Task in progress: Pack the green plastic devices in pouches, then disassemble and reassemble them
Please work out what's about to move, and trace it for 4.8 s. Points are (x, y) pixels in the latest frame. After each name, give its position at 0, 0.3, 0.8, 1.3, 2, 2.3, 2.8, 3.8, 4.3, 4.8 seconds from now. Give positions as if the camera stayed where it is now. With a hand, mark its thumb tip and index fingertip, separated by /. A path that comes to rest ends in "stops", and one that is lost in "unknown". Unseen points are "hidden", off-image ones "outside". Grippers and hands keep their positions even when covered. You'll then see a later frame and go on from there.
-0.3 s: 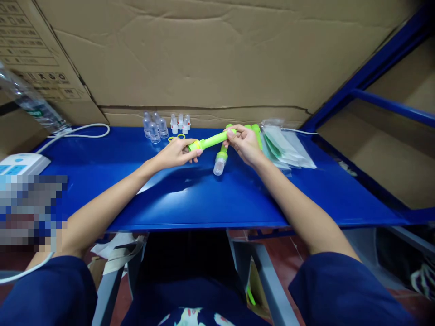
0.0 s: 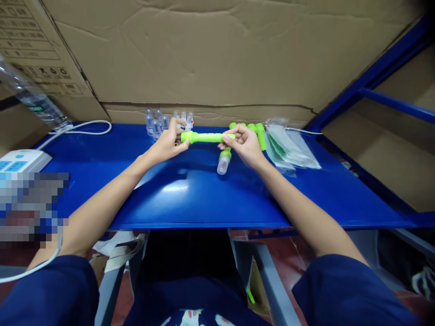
green plastic handle: (208, 138) (200, 145) (201, 138) (233, 121) (230, 130) (233, 134) stops
green plastic handle: (226, 152) (226, 152) (226, 152) (226, 152) (226, 152) (218, 148) (216, 130) (209, 139) (234, 116) (236, 121)
clear plastic cap: (223, 166) (223, 166) (223, 166) (223, 166) (222, 168) (208, 161) (196, 154) (176, 137) (176, 133) hidden
small white light module: hidden hidden hidden hidden hidden hidden hidden (185, 137) (185, 132) (193, 131)
yellow ring: (225, 155) (225, 155) (225, 155) (225, 155) (225, 155) (215, 153) (209, 142) (193, 137) (214, 116) (219, 124)
left hand: (190, 142)/(191, 125) (181, 139)/(180, 141) (176, 136)/(175, 139) (182, 141)/(180, 145) (221, 177)/(228, 167) (215, 166)/(211, 165) (203, 157)/(201, 146) (176, 125)/(171, 142) (176, 126)/(174, 138) (193, 126)/(193, 120)
right hand: (223, 138)/(226, 136) (202, 156)/(213, 152) (211, 147)/(220, 143) (242, 126)/(251, 126) (229, 140)/(231, 138) (216, 144)/(212, 145) (219, 132)/(231, 122) (221, 135)/(221, 134) (244, 119)/(248, 110) (241, 122)/(244, 114)

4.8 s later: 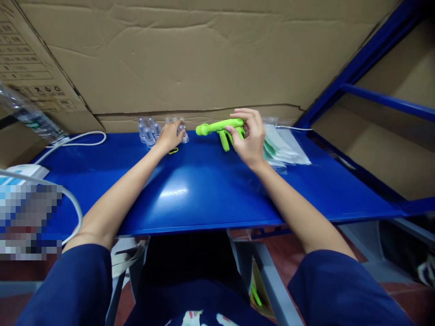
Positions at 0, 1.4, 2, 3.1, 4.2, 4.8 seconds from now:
green plastic handle: (220, 126) (210, 135) (207, 143) (198, 135) (202, 136) (202, 136)
yellow ring: (205, 129) (197, 138) (194, 150) (175, 131) (168, 145) (174, 147)
left hand: (184, 132)/(184, 126) (165, 141)/(163, 128) (195, 152)/(196, 155) (170, 137)/(171, 139) (167, 150)/(164, 152) (176, 150)/(173, 148)
right hand: (225, 126)/(229, 118) (216, 132)/(220, 127) (219, 131)/(219, 132) (209, 144)/(215, 135) (223, 132)/(228, 133) (229, 128)/(229, 126)

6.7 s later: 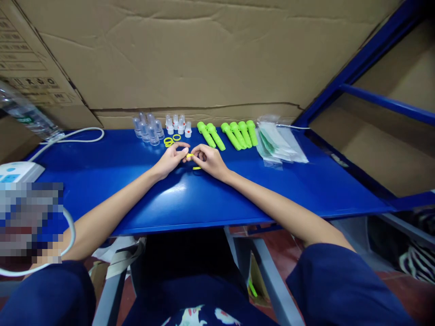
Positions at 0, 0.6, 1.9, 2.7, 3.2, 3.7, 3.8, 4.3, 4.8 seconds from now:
green plastic handle: (207, 135) (207, 135) (209, 140) (207, 139) (207, 139) (209, 143) stops
yellow ring: (197, 168) (197, 168) (197, 168) (197, 168) (197, 168) (197, 168) (206, 183) (192, 163) (172, 149)
yellow ring: (190, 157) (178, 146) hidden (191, 151) (190, 151) (201, 173) (206, 181) (192, 162) (170, 148)
left hand: (193, 150)/(190, 147) (177, 143)/(177, 147) (172, 145)/(171, 146) (196, 151)/(187, 148) (194, 154)/(185, 146) (206, 170)/(205, 169) (211, 181)/(210, 182) (189, 159)/(195, 160) (175, 148)/(175, 146)
right hand: (190, 157)/(192, 155) (201, 148)/(198, 145) (209, 146)/(210, 147) (191, 152)/(194, 154) (193, 149)/(199, 151) (211, 153)/(211, 142) stops

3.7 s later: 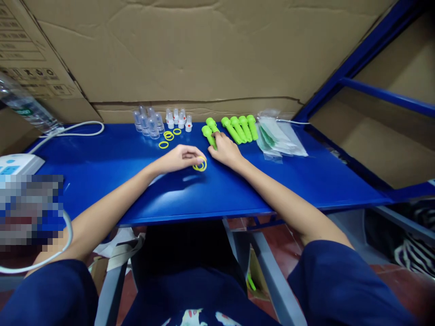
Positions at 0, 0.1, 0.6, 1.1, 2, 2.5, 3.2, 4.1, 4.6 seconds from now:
green plastic handle: (209, 137) (209, 137) (209, 137) (208, 136) (206, 139) (199, 141) (200, 144) (198, 145) (195, 142)
yellow ring: (198, 167) (206, 176) (192, 157) (172, 143) (165, 136) (161, 132) stops
yellow ring: (202, 164) (207, 172) (192, 155) (171, 141) (171, 126) (190, 124) (190, 125) (193, 122) (194, 121)
left hand: (207, 162)/(205, 161) (211, 173)/(210, 174) (190, 152)/(195, 154) (175, 142)/(175, 140) (171, 121)/(168, 127) (191, 121)/(190, 125) (191, 123)/(189, 128) (198, 119)/(193, 122) (191, 121)/(193, 122)
right hand: (211, 146)/(212, 136) (211, 146)/(211, 136) (211, 146)/(210, 137) (208, 146)/(210, 137) (205, 145)/(207, 138) (199, 149)/(199, 139) (198, 150)/(198, 140) (184, 139)/(193, 118) (185, 134)/(191, 121)

